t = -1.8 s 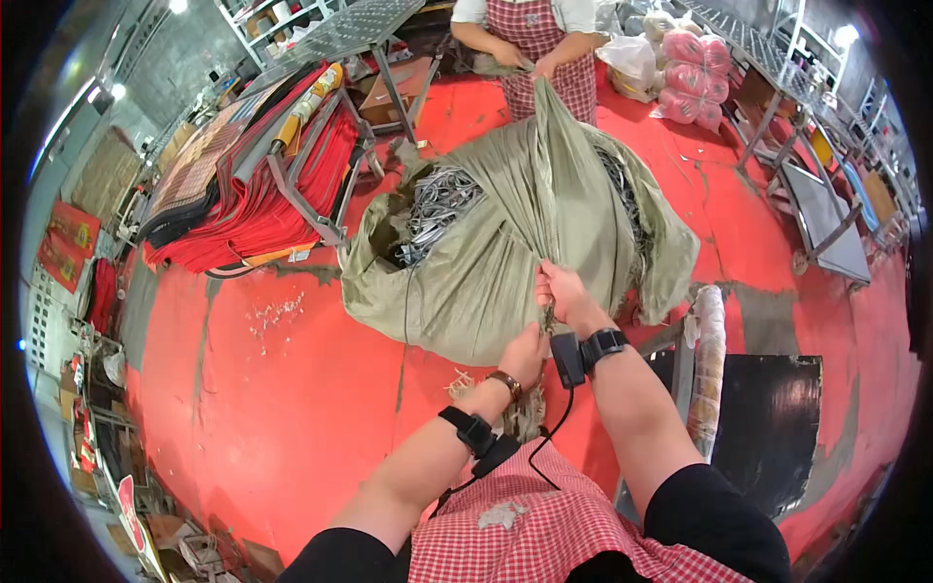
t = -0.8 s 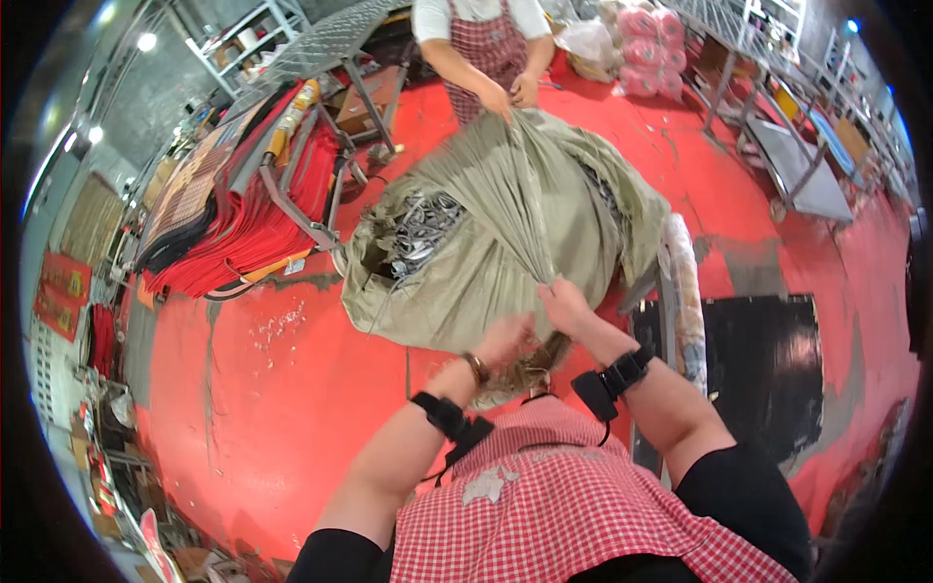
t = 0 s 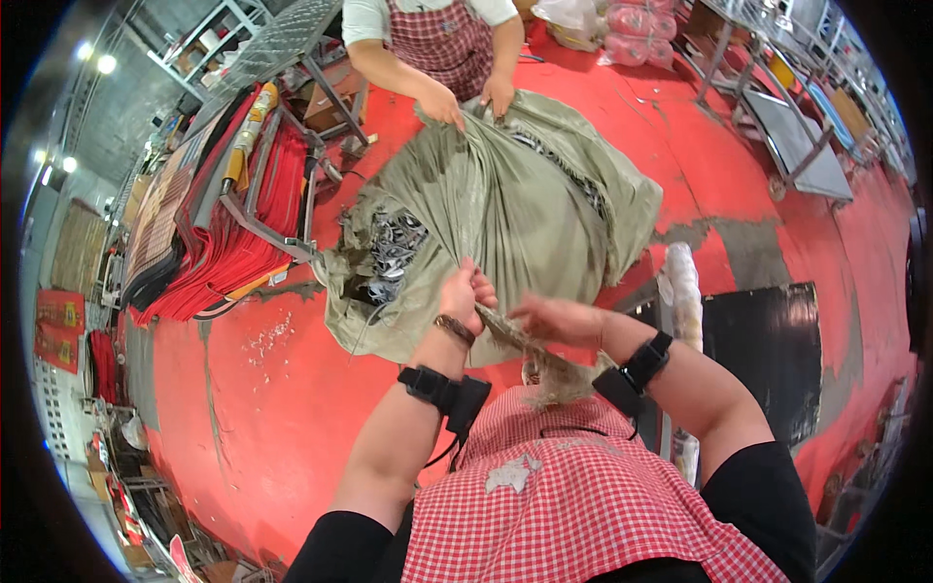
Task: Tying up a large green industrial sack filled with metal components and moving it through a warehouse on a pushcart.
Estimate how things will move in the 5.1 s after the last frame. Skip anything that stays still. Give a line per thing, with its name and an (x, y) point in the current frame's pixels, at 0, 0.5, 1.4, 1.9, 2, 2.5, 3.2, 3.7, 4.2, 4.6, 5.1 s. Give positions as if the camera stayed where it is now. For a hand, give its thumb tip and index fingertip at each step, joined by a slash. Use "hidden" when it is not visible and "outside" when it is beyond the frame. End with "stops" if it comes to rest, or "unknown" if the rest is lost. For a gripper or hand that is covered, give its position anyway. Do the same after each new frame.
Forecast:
large green woven sack of metal strips: (488, 226) (459, 213) (472, 202) (467, 209) (466, 208) (461, 208) (463, 207) (472, 202) (472, 206) (468, 212) (462, 232)
left hand: (466, 255)/(474, 272) (478, 261)/(482, 275) (527, 275)/(527, 271) (533, 268)/(527, 271) (531, 269)/(522, 274) (531, 268)/(522, 275) (530, 266)/(521, 269) (527, 272)/(516, 276) (520, 273)/(511, 278) (510, 279)/(501, 285) (501, 283)/(496, 281)
right hand: (521, 302)/(517, 321) (454, 214)/(445, 226) (495, 219)/(508, 229) (500, 212)/(512, 220) (500, 213)/(508, 221) (500, 214)/(509, 222) (502, 209)/(512, 217) (502, 215)/(512, 223) (497, 214)/(506, 223) (490, 220)/(499, 230) (483, 222)/(488, 234)

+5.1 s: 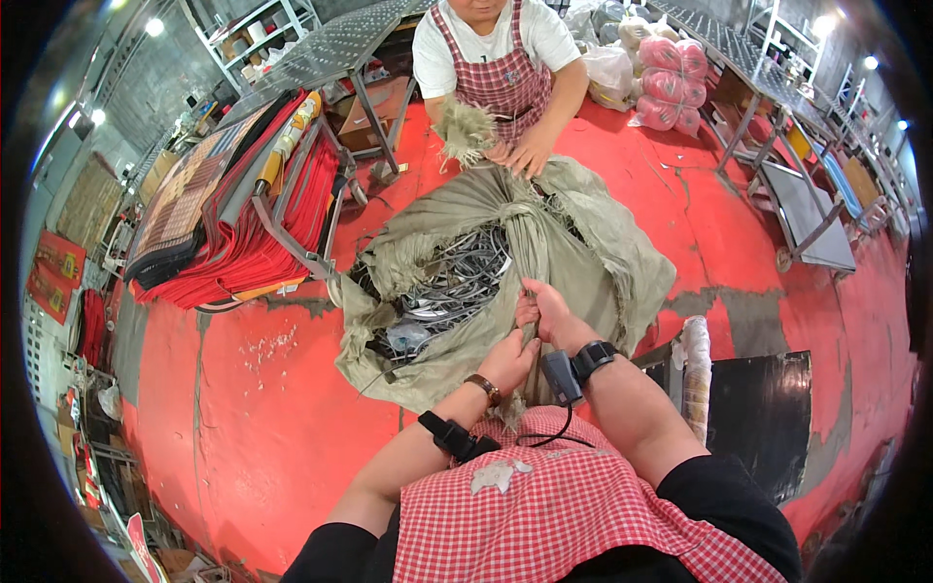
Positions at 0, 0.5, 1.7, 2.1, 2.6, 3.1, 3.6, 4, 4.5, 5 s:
large green woven sack of metal strips: (503, 289) (496, 277) (497, 316) (494, 311) (474, 302) (469, 284) (483, 277) (487, 275) (489, 277) (480, 282)
left hand: (536, 343)/(529, 339) (535, 313)/(521, 319) (522, 367)/(513, 364) (516, 364)/(513, 366) (488, 336)/(481, 338) (504, 305)/(492, 310) (491, 296)/(478, 299) (496, 286)/(483, 288) (504, 286)/(492, 290) (496, 299)/(483, 302)
right hand: (523, 281)/(527, 293) (522, 256)/(525, 268) (511, 299)/(517, 314) (510, 311)/(515, 325) (488, 297)/(486, 303) (685, 366)/(722, 338) (691, 388)/(714, 375) (691, 388)/(712, 375) (691, 384)/(713, 371) (693, 379)/(714, 366)

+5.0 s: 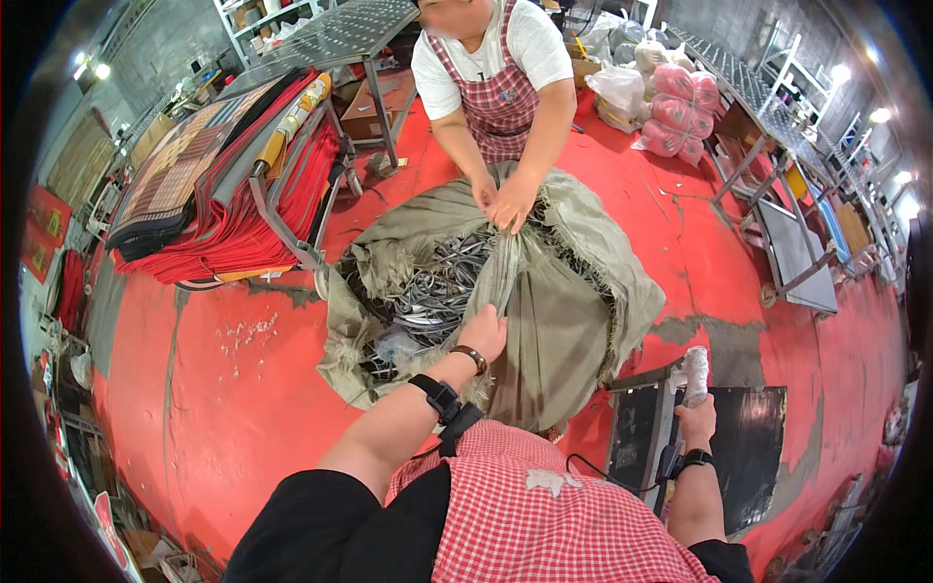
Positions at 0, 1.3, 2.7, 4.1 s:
large green woven sack of metal strips: (488, 299) (495, 295) (465, 296) (450, 246)
left hand: (504, 318)/(490, 320) (497, 287)/(482, 287) (390, 363)/(386, 358) (469, 367)/(471, 373)
right hand: (681, 411)/(702, 400) (684, 410)/(704, 399) (704, 406)/(722, 394) (430, 309)/(434, 308)

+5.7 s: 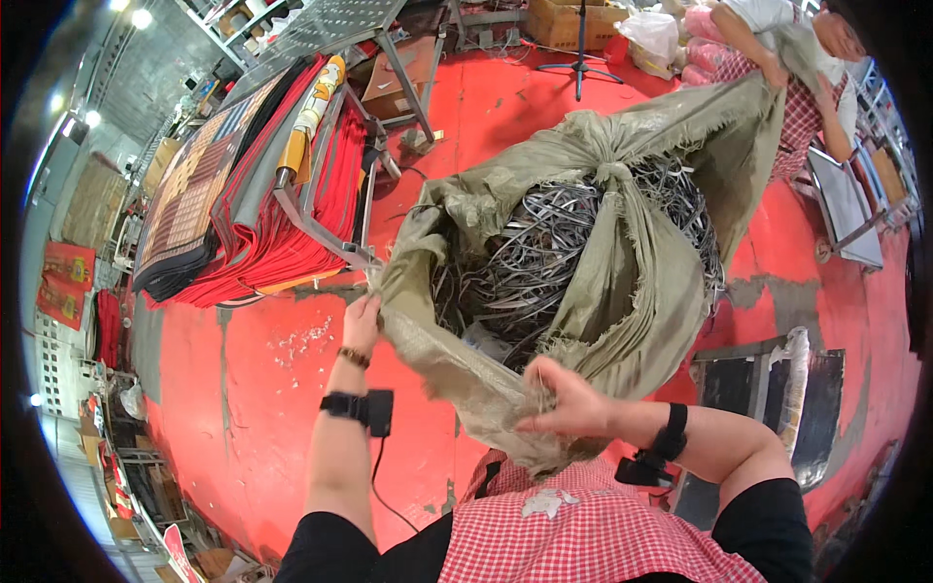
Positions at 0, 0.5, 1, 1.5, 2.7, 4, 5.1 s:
large green woven sack of metal strips: (569, 270) (576, 281) (653, 248) (641, 259) (589, 269) (577, 310) (535, 365)
left hand: (377, 300)/(387, 303) (425, 411)/(419, 422) (525, 415)/(503, 427) (669, 122)/(686, 67) (547, 236)/(544, 245) (557, 393)/(558, 382) (519, 442)/(519, 433)
right hand: (522, 434)/(521, 394) (564, 397)/(558, 383) (683, 384)/(679, 374) (687, 261)/(686, 267) (677, 256)/(678, 267) (596, 309)/(587, 321) (561, 367)/(554, 376)

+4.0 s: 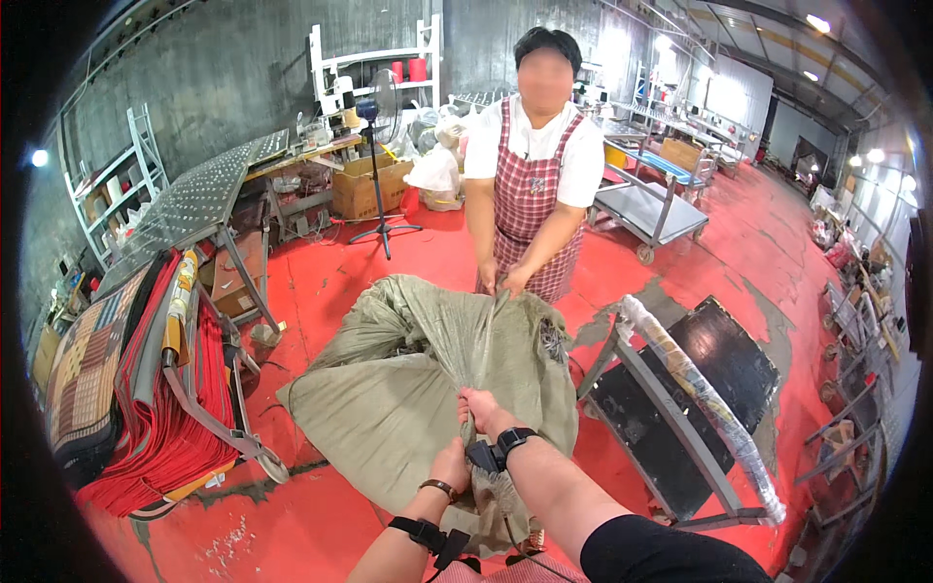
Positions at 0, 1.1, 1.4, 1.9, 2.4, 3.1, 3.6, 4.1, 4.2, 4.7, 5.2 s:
large green woven sack of metal strips: (445, 391) (432, 442) (435, 456) (436, 440) (410, 419) (422, 419) (439, 431) (428, 444) (440, 429) (444, 419) (461, 398)
left hand: (466, 459)/(461, 450) (460, 512)/(455, 505) (471, 518)/(466, 510) (460, 489)/(465, 487) (442, 479)/(442, 473) (437, 473)/(454, 484) (473, 483)/(479, 492) (463, 495)/(470, 500) (494, 512)/(486, 508) (495, 532)/(487, 518) (451, 369)/(433, 369)
right hand: (461, 386)/(458, 397) (456, 438)/(455, 448) (463, 445)/(463, 454) (461, 428)/(459, 436) (443, 411)/(440, 420) (445, 426)/(445, 433) (467, 435)/(466, 443) (460, 433)/(461, 448) (481, 445)/(482, 458) (482, 450)/(489, 455) (517, 461)/(525, 461)

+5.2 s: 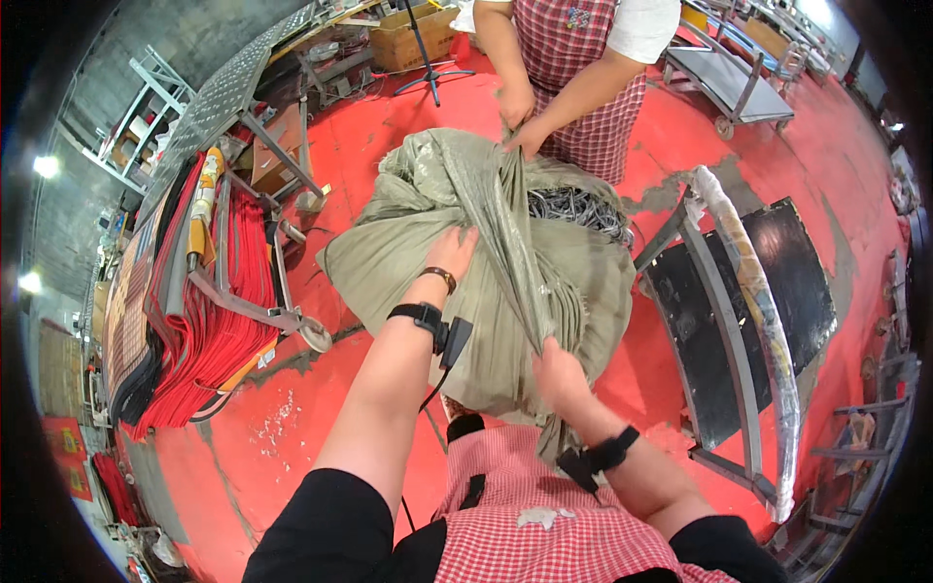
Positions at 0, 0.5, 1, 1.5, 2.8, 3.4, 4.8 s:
large green woven sack of metal strips: (484, 270) (488, 244) (485, 244) (493, 241) (478, 241) (475, 241) (442, 248)
left hand: (476, 233)/(459, 231) (493, 225)/(461, 207) (495, 211)/(458, 213) (488, 197)/(473, 208) (470, 203)/(473, 216) (462, 205)/(481, 222) (486, 233)/(477, 248)
right hand: (538, 356)/(549, 356) (529, 373)/(544, 367) (541, 361)/(557, 357) (539, 364)/(555, 360) (514, 367)/(530, 365) (497, 377)/(513, 375) (484, 200)/(478, 212)

